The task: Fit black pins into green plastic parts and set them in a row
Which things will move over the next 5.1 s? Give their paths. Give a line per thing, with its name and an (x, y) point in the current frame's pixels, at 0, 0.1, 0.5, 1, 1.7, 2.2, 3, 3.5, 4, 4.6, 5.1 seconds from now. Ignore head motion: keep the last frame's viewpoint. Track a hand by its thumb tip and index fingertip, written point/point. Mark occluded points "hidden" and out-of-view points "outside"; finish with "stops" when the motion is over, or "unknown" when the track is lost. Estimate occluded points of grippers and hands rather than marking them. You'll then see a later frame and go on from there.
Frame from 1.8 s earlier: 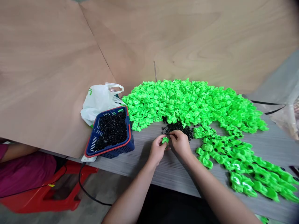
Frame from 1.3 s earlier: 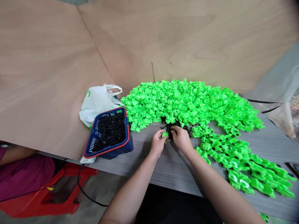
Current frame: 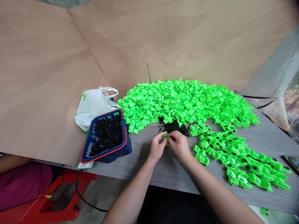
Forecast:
green plastic part: (165, 138) (166, 139) (165, 139) (166, 139) (180, 134) (221, 137) hidden hidden hidden hidden hidden
green plastic part: hidden hidden hidden hidden hidden hidden (148, 124) (162, 134) (169, 140) stops
left hand: (168, 139)/(168, 132) (167, 137)/(168, 133) (165, 136)/(166, 133) (166, 138)/(167, 134) (170, 135)/(171, 135) (148, 126)/(149, 122) (148, 124)/(146, 118) (162, 133)/(161, 127) (172, 142)/(172, 132) (171, 138)/(173, 135) (171, 137)/(171, 134)
right hand: (170, 137)/(166, 138) (171, 137)/(166, 138) (169, 138)/(168, 137) (169, 138)/(167, 137) (180, 137)/(180, 133) (213, 135)/(218, 131) (179, 139)/(180, 141) (181, 136)/(179, 136) (174, 139)/(171, 140) (174, 139)/(170, 141) (172, 139)/(172, 136)

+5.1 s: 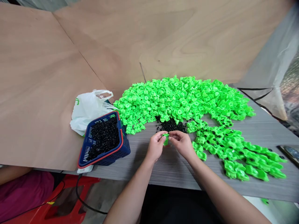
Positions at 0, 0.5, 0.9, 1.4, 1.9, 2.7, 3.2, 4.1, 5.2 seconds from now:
green plastic part: (166, 139) (166, 139) (155, 136) (150, 138) (158, 137) (162, 137) stops
left hand: (167, 136)/(168, 133) (168, 137)/(169, 134) (154, 131)/(155, 130) (154, 137)/(151, 131) (158, 136)/(151, 139) (165, 139)/(165, 132) (166, 139)/(165, 132) (164, 137)/(164, 133) (164, 138)/(166, 134)
right hand: (169, 137)/(168, 135) (169, 138)/(168, 136) (169, 143)/(165, 140) (164, 140)/(162, 141) (164, 137)/(165, 139) (167, 138)/(165, 140) (167, 137)/(165, 140) (165, 139)/(165, 136) (166, 139)/(165, 137)

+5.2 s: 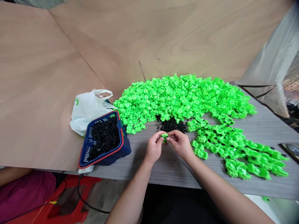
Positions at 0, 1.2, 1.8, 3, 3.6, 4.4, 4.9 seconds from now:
green plastic part: (164, 138) (220, 125) (212, 127) hidden hidden hidden hidden
green plastic part: hidden hidden hidden (166, 134) (168, 137) stops
left hand: (164, 137)/(166, 133) (148, 128)/(147, 123) (150, 131)/(150, 129) (167, 132)/(166, 126) (171, 136)/(170, 131) (172, 136)/(172, 131) (172, 135)/(173, 132)
right hand: (167, 138)/(166, 136) (215, 128)/(221, 124) (206, 126)/(207, 121) (182, 127)/(180, 127) (175, 133)/(175, 132) (173, 135)/(173, 135) (173, 138)/(172, 137)

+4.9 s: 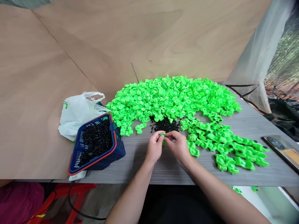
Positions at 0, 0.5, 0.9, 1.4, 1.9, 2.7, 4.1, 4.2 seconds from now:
green plastic part: (163, 138) (163, 136) (163, 135) (163, 136) (163, 139) (152, 139) (157, 138) (157, 138)
left hand: (165, 135)/(165, 133) (164, 135)/(164, 131) (165, 136)/(164, 131) (165, 136)/(165, 132) (163, 136)/(162, 133) (152, 137)/(147, 138) (159, 140)/(161, 132) (159, 140)/(161, 132)
right hand: (166, 138)/(165, 137) (166, 136)/(166, 135) (166, 136)/(165, 136) (166, 136)/(166, 136) (164, 136)/(167, 136) (163, 143)/(162, 142) stops

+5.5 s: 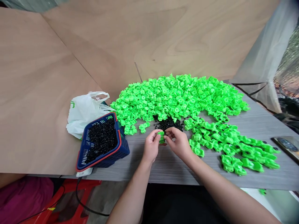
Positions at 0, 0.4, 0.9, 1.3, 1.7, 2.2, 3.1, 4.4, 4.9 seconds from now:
green plastic part: (162, 137) (164, 137) (163, 137) (165, 140) (178, 133) (230, 133) hidden hidden hidden
green plastic part: (143, 129) (143, 129) (143, 129) (143, 129) (143, 129) hidden hidden (164, 140) (164, 139)
green plastic part: (147, 124) (147, 124) (147, 124) (147, 124) (147, 124) (147, 124) (153, 128) stops
left hand: (161, 134)/(162, 131) (163, 135)/(164, 131) (163, 135)/(164, 132) (163, 136)/(164, 132) (163, 133)/(163, 132) (149, 131)/(144, 123) unknown
right hand: (166, 137)/(164, 133) (168, 136)/(164, 134) (167, 136)/(166, 138) (166, 138)/(164, 136) (176, 135)/(176, 132) (222, 131)/(226, 127) (165, 144)/(164, 143) (168, 139)/(166, 139) (168, 139)/(167, 138)

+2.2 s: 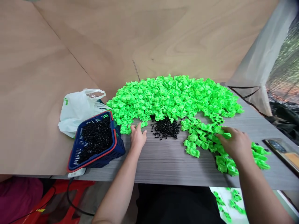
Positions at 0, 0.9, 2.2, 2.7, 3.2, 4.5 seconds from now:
green plastic part: hidden hidden (161, 140) (161, 140) (161, 140) (150, 141)
green plastic part: (144, 124) (150, 128) stops
right hand: (218, 133)/(222, 129) (161, 144)/(161, 143) (165, 140)/(163, 140) (164, 140)/(164, 139) (163, 140)/(165, 140) (162, 144)/(161, 144)

